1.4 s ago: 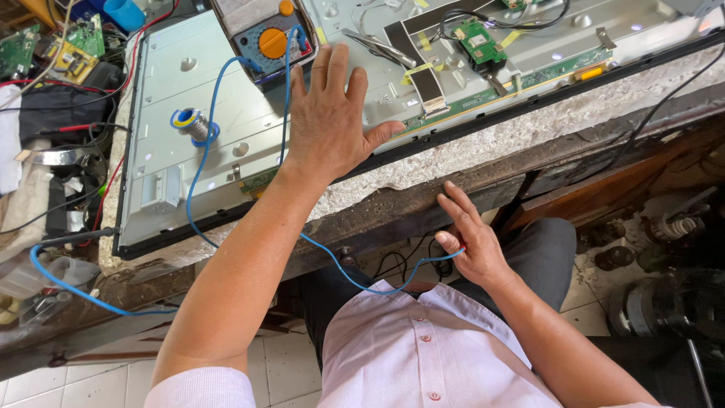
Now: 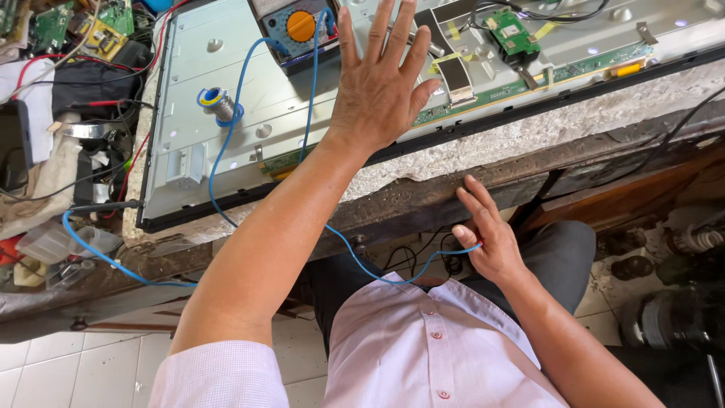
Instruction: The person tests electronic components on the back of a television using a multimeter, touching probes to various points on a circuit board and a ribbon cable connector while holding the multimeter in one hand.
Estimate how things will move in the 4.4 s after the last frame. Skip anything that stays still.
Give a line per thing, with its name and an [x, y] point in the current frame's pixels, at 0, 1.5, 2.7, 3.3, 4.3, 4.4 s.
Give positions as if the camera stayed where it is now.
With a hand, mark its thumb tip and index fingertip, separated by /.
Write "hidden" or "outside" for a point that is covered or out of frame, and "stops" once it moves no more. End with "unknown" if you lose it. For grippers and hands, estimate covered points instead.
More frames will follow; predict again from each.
red multimeter probe with blue lead: [479, 243] [477, 244] [385, 189] [362, 185] [350, 175] [350, 174]
left hand: [443, 79]/[427, 28] [261, 97]/[254, 77] [302, 101]/[290, 100] [314, 180]/[302, 185] [286, 161]/[279, 155] [286, 160]/[279, 154]
right hand: [458, 228]/[460, 193] [456, 230]/[459, 195] [360, 192]/[360, 182] [334, 186]/[336, 168] [324, 172]/[324, 165] [324, 173]/[323, 164]

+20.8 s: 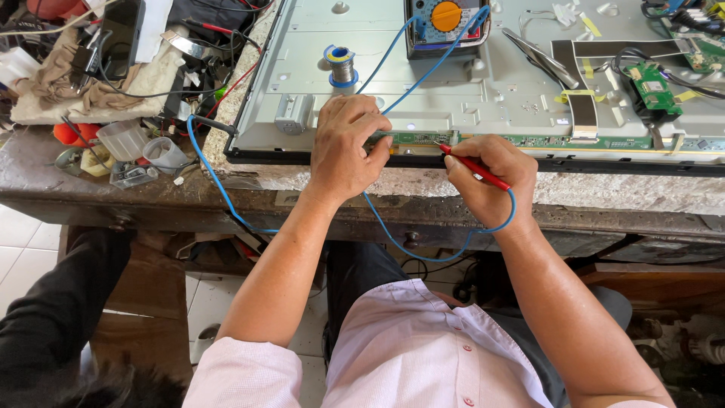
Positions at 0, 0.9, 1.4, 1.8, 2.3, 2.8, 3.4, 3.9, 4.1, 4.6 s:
red multimeter probe with blue lead: [476, 168] [477, 167] [477, 165] [478, 165] [467, 205] [478, 204] stops
left hand: [388, 135]/[387, 129] [389, 136]/[387, 129] [388, 136]/[388, 129] [387, 136]/[387, 130] [373, 129]/[385, 132] [369, 129]/[382, 133] [368, 130]/[379, 134] [382, 125]/[384, 128] [391, 132]/[389, 130] [429, 260]/[432, 256]
right hand: [447, 154]/[455, 150] [447, 152]/[458, 147] [448, 150]/[459, 145] [449, 151]/[458, 147] [439, 203]/[447, 197] [451, 208]/[456, 201] [450, 209]/[454, 202] [449, 209]/[452, 201] [450, 212]/[450, 203] [453, 213]/[453, 207]

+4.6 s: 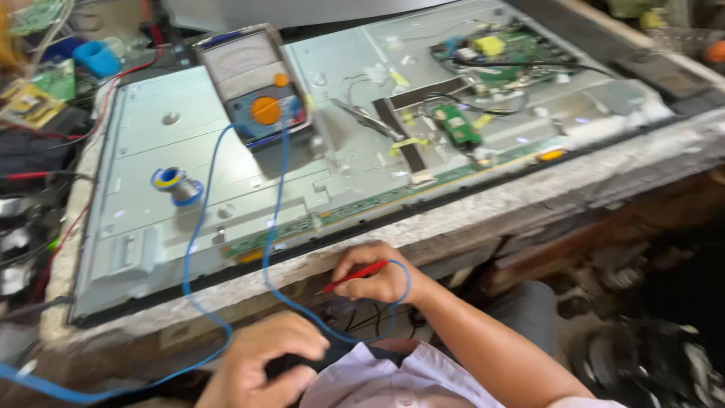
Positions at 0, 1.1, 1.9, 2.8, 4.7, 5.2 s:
red multimeter probe with blue lead: [358, 274] [361, 279] [409, 251] [402, 242] [425, 247] hidden
right hand: [338, 290]/[337, 283] [346, 282]/[346, 283] [390, 264]/[388, 260] [385, 256]/[383, 253] [418, 270]/[410, 272] unknown

